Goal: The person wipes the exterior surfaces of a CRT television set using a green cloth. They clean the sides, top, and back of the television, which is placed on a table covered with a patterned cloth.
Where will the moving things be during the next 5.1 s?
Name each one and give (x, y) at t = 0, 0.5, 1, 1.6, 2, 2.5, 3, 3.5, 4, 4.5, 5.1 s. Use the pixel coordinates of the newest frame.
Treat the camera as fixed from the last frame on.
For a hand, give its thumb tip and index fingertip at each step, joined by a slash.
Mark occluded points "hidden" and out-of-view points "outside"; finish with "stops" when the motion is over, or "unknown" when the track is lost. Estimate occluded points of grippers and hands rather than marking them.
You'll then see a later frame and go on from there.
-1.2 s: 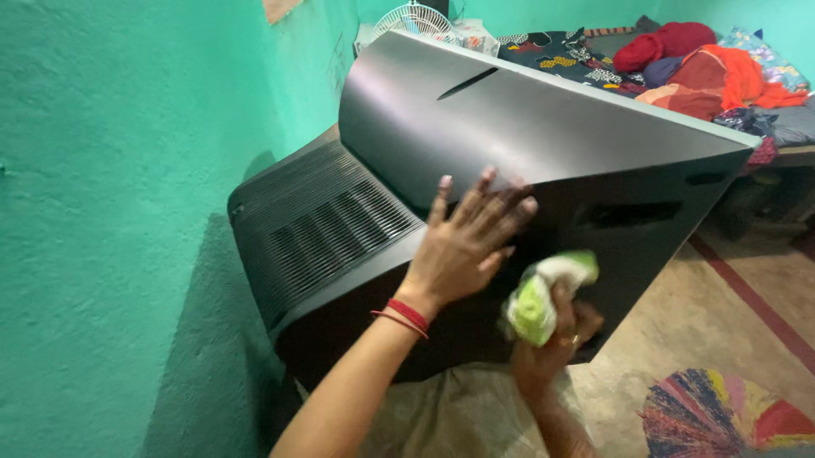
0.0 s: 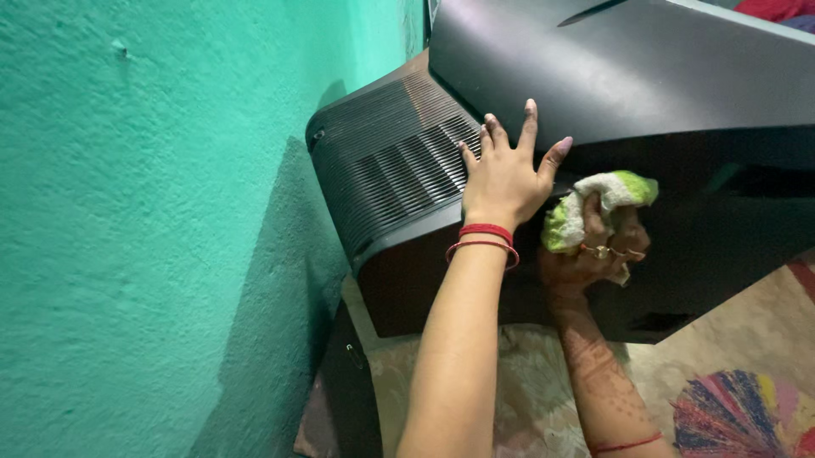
green and white cloth: (593, 210) (569, 214) (549, 216) (550, 213) (552, 216) (553, 213) (562, 214) (586, 234) (615, 219) (567, 229) (521, 238)
left hand: (566, 145)/(526, 98) (570, 142)/(528, 97) (551, 136)/(526, 102) (520, 127)/(493, 102) (517, 132)/(490, 108) (503, 133)/(483, 118) (475, 135)/(458, 145) (471, 147)/(445, 150) (434, 185)/(382, 172) (395, 196)/(345, 184) (390, 197)/(344, 185)
right hand: (562, 208)/(593, 195) (519, 214)/(560, 194) (493, 225)/(531, 202) (512, 228)/(533, 200) (518, 230)/(537, 204) (519, 234)/(540, 203) (542, 241)/(550, 204) (582, 268)/(586, 235) (586, 231)/(600, 208) (544, 231)/(555, 213) (496, 240)/(509, 219)

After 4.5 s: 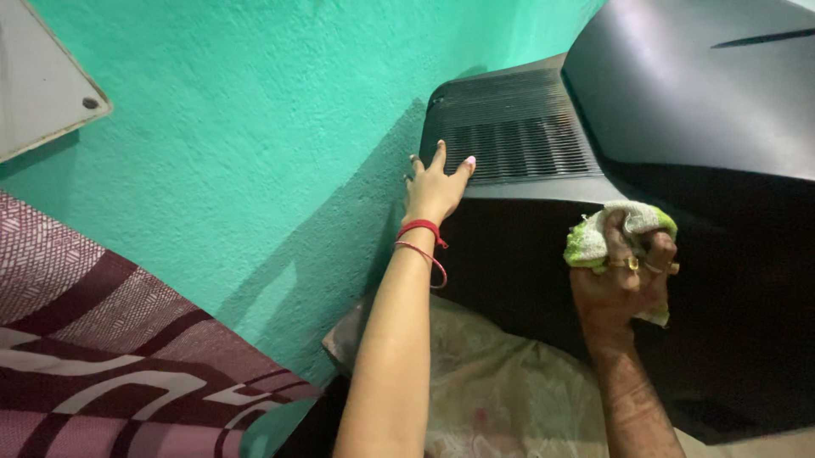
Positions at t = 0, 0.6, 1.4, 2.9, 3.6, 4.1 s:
green and white cloth: (619, 238) (568, 230) (522, 224) (443, 240) (460, 265) (472, 294)
left hand: (473, 159)/(438, 138) (468, 157)/(437, 138) (451, 158)/(424, 133) (441, 175)/(405, 180) (440, 177)/(408, 190) (435, 177)/(399, 185)
right hand: (596, 233)/(612, 218) (544, 224)/(562, 206) (497, 223)/(515, 201) (426, 243)/(425, 228) (432, 273)/(436, 274) (445, 312)/(443, 302)

